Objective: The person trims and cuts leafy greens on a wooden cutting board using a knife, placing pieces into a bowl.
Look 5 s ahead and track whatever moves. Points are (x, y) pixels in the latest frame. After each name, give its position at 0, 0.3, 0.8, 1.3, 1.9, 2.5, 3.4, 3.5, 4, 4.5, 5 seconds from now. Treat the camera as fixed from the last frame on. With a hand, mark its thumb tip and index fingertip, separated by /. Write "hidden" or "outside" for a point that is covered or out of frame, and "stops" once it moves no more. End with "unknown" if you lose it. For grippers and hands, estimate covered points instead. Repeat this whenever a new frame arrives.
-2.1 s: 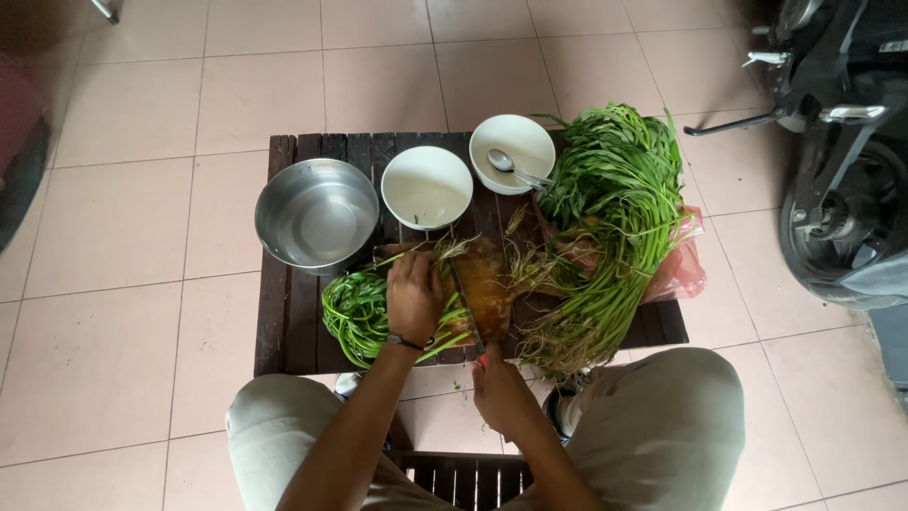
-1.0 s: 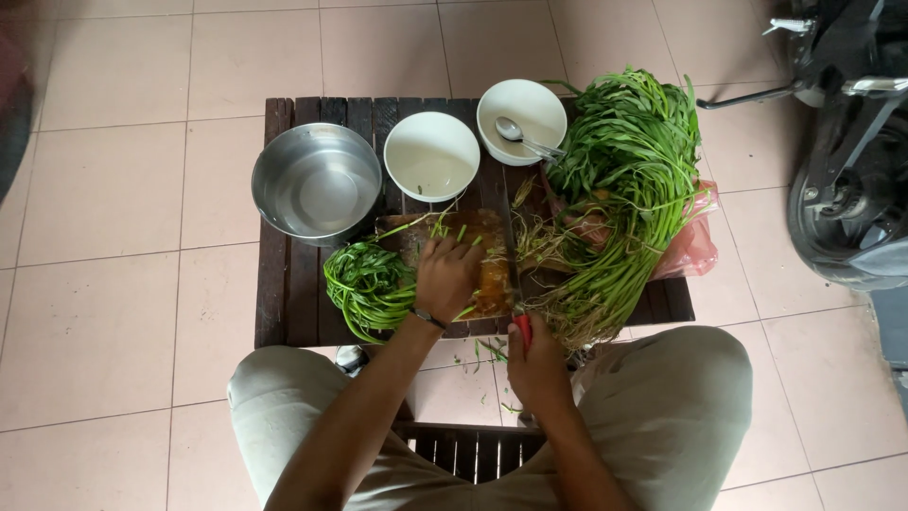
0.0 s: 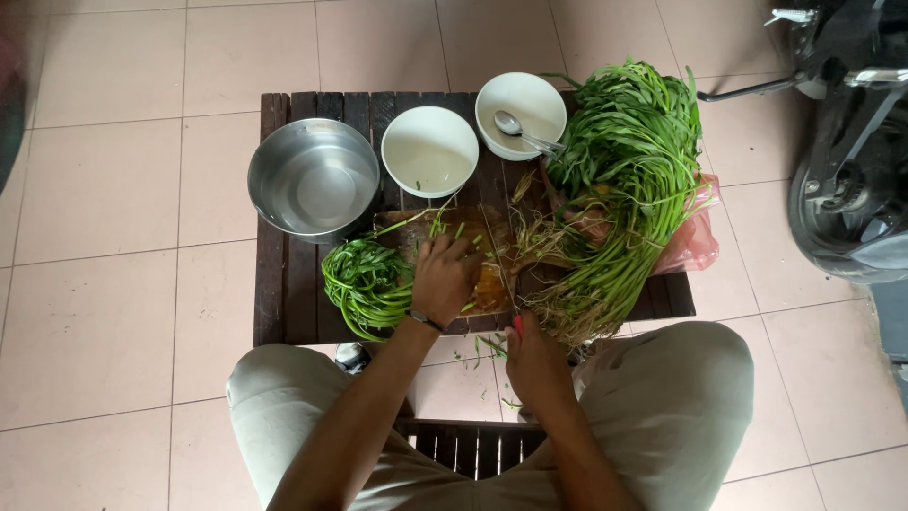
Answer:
red-handled knife: (506, 284) (505, 288) (508, 306) (497, 277) (499, 285) (531, 266) (527, 263) (525, 263) (503, 292) stops
left hand: (476, 267)/(482, 259) (474, 266)/(481, 260) (475, 266)/(482, 257) (478, 263)/(483, 257) (472, 262)/(481, 245) (467, 272)/(472, 242) (472, 257)/(475, 253) (481, 268)/(482, 261) (485, 254)/(482, 250) (473, 257)/(477, 251) (475, 260)/(486, 253)
right hand: (506, 330)/(518, 329) (507, 335)/(517, 332) (512, 360)/(521, 354) (500, 324)/(507, 329) (503, 327)/(509, 333) (530, 310)/(542, 308) (523, 310)/(528, 318) (522, 313)/(528, 321) (504, 335)/(515, 337) stops

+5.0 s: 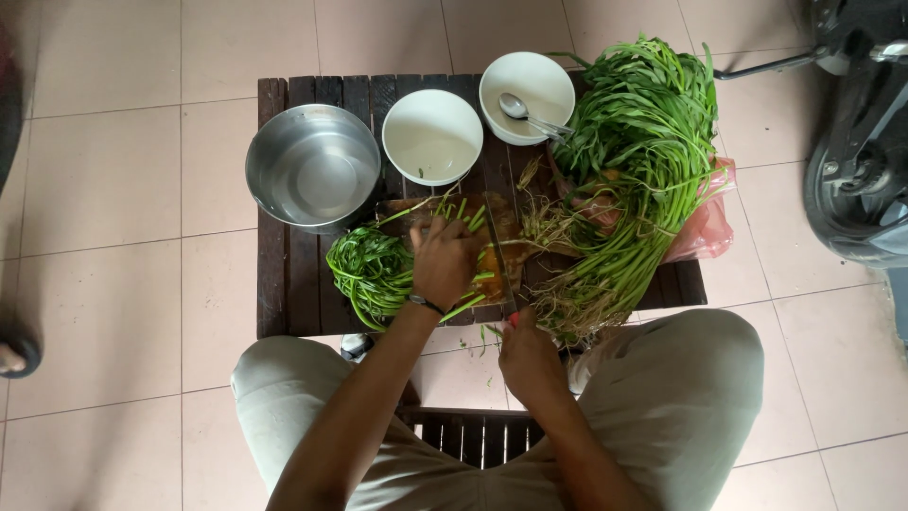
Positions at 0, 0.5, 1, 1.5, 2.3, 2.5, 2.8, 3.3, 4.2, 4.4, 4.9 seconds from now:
red-handled knife: (504, 277) (506, 282) (500, 265) (516, 283) (531, 264) (517, 279) (516, 287) (517, 295) (533, 272) (526, 270) (518, 268)
left hand: (475, 248)/(487, 240) (479, 249)/(488, 243) (477, 251)/(485, 246) (413, 214)/(421, 202) (479, 257)/(460, 228) (478, 258)/(462, 229) (476, 259)/(463, 233) (476, 259)/(466, 229) (470, 275)/(477, 256) stops
right hand: (504, 328)/(516, 327) (508, 330)/(517, 329) (505, 314)/(512, 316) (518, 329)/(528, 326) (530, 315)/(541, 321) (521, 327)/(531, 327) (525, 340)/(534, 342) (532, 342)/(540, 341) (546, 318)/(555, 320) (542, 318)/(551, 317) (538, 315)/(546, 314)

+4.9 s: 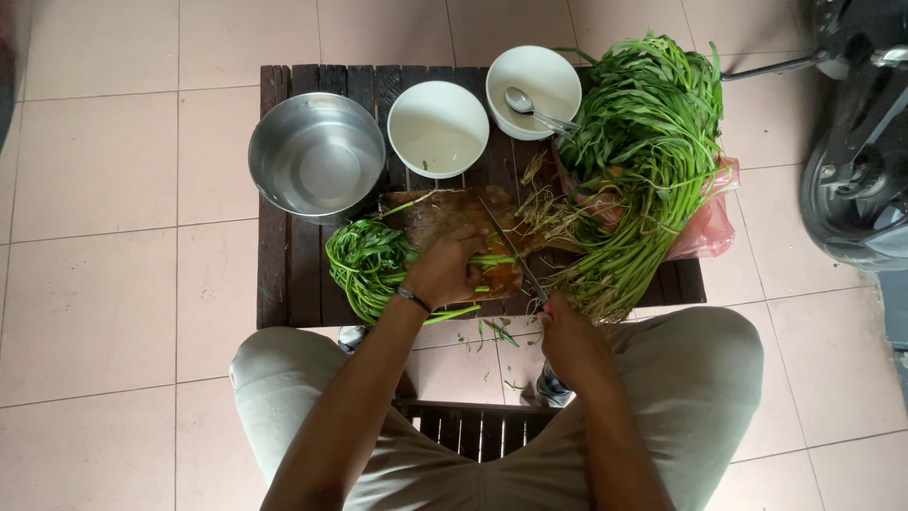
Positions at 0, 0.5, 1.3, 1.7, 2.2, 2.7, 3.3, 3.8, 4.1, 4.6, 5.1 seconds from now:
red-handled knife: (522, 265) (512, 251) (529, 269) (538, 256) (500, 276) (532, 261) (514, 265) (509, 263) (509, 260) (537, 249) (566, 243)
small bunch of leafy greens: (386, 270) (385, 270) (385, 268) (395, 271) (395, 271) (395, 270) (397, 271) (399, 271) (400, 275) (404, 277) (407, 269)
left hand: (471, 269)/(481, 253) (471, 271)/(481, 256) (477, 264)/(471, 239) (397, 218)/(395, 203) (438, 210)/(434, 201) (459, 222)/(467, 207) (469, 232)/(474, 224) (471, 235)/(479, 226) (472, 238)/(477, 229) (489, 276)/(474, 220) (493, 274)/(476, 209)
right hand: (542, 313)/(549, 312) (535, 298)/(542, 291) (548, 317)/(555, 309) (548, 301)/(560, 301) (523, 324)/(530, 319) (531, 308)/(545, 308) (528, 321)/(542, 311) (523, 318)/(535, 310) (523, 310)/(530, 308) (542, 308)/(553, 304) (557, 287)/(568, 295)

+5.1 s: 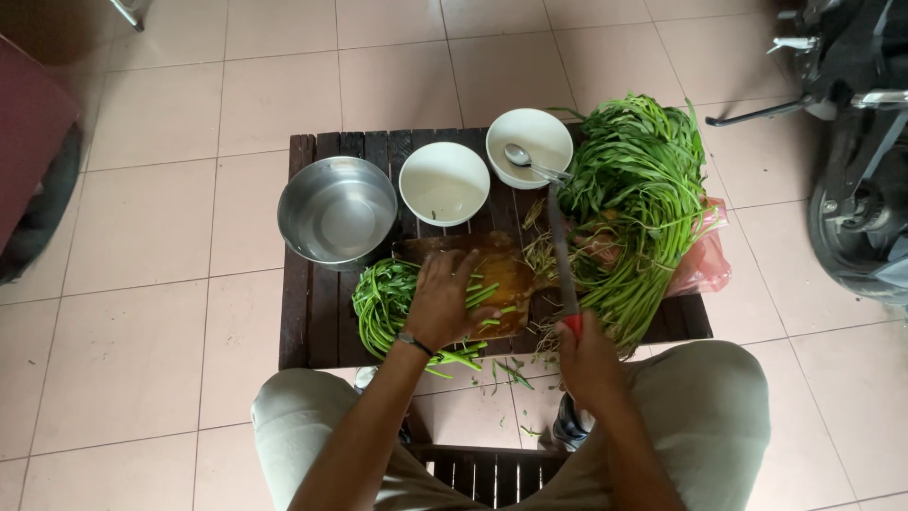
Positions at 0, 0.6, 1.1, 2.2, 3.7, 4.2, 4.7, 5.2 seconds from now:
red-handled knife: (565, 280) (648, 260) (637, 258) (600, 265) (686, 252) (679, 247) (576, 259) (583, 260)
small bunch of leafy greens: (411, 309) (443, 302) (443, 302) (420, 283) (485, 262) (490, 259) (472, 269) (464, 272)
clump of root trimmings: (543, 254) (547, 227) (527, 206) stops
left hand: (497, 312)/(477, 251) (535, 246)/(550, 241) (479, 239)/(492, 218) (425, 288)/(432, 262) (530, 258)/(528, 232) (552, 274)/(550, 217) (505, 313)/(473, 232) (488, 296)/(470, 240)
right hand: (559, 323)/(571, 330) (623, 304)/(622, 312) (615, 308)/(614, 314) (588, 314)/(595, 318) (640, 301)/(640, 305) (636, 301)/(637, 303) (570, 318)/(581, 316) (573, 314)/(581, 318)

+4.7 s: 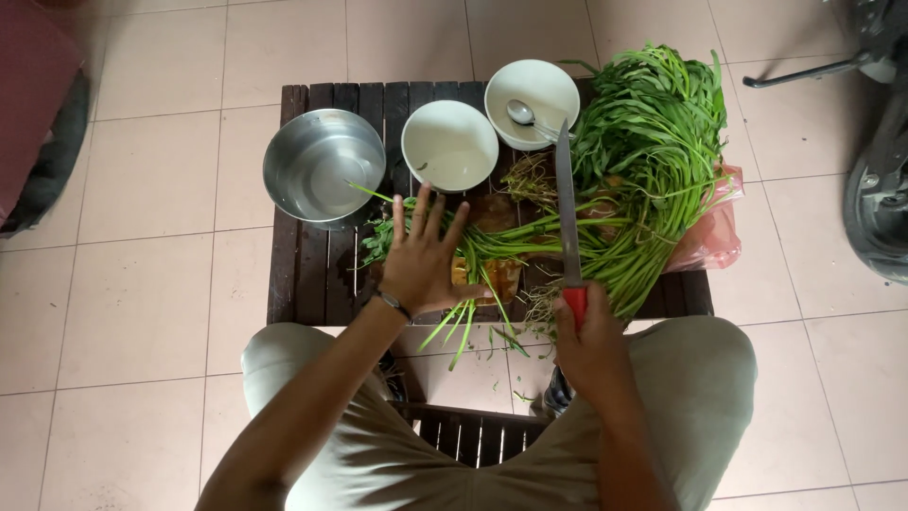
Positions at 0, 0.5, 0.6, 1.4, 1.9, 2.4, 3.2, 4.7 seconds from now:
red-handled knife: (569, 238) (576, 240) (577, 239) (583, 240) (569, 242) (472, 213) (556, 125) (425, 217)
small bunch of leafy greens: (454, 244) (451, 246) (452, 248) (447, 257) (448, 258) (447, 247) (464, 224) (455, 234)
left hand: (492, 292)/(463, 204) (480, 273)/(463, 213) (474, 270)/(455, 229) (436, 274)/(428, 218) (441, 274)/(460, 234) (451, 266)/(445, 230) (427, 243)/(437, 208) (440, 239)/(417, 214)
right hand: (558, 301)/(570, 300) (560, 297)/(570, 301) (561, 297)/(573, 301) (565, 298)/(580, 300) (544, 299)/(566, 299) (468, 275)/(490, 260) (578, 184)/(603, 166) (456, 254)/(468, 223)

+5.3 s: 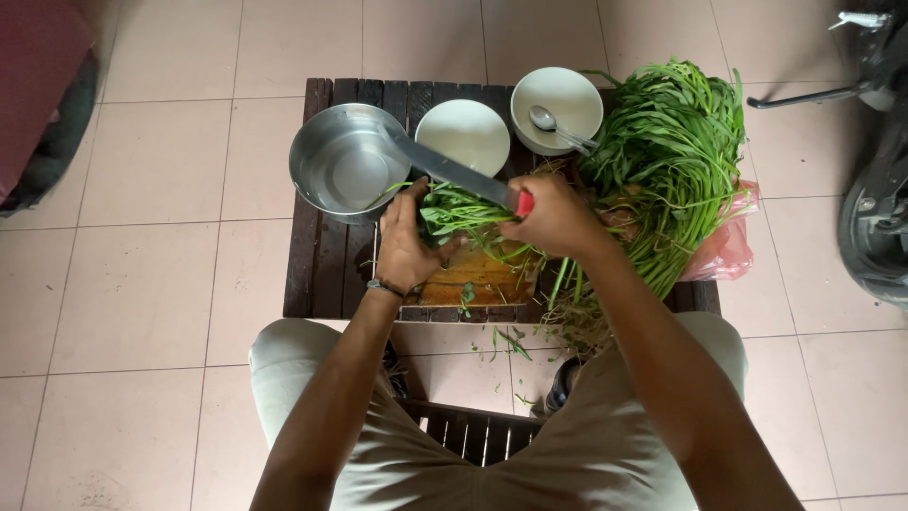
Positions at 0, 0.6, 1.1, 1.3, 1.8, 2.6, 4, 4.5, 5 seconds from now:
red-handled knife: (471, 180) (584, 136) (808, 115) (830, 74) (660, 86) (499, 217) (563, 174) (604, 165) (608, 158)
small bunch of leafy greens: (478, 217) (506, 188) (648, 111) (681, 105) (674, 151) (668, 156) stops
single long green stalk: hidden hidden (520, 250) (520, 250) (520, 250) (512, 256) (511, 229) (514, 220) (522, 222)
left hand: (463, 241)/(423, 181) (466, 238)/(416, 178) (442, 242)/(439, 212) (433, 262)/(438, 230) (416, 248)/(417, 244) (426, 250)/(436, 227) (439, 253)/(436, 248) (423, 219)/(421, 223) (429, 238)/(427, 233)
right hand: (503, 232)/(521, 219) (533, 211)/(583, 208) (712, 131)/(775, 145) (745, 107)/(809, 120) (675, 150)/(701, 137) (540, 240)/(553, 233) (595, 228)/(602, 214) (618, 232)/(630, 224) (630, 221)/(648, 209)

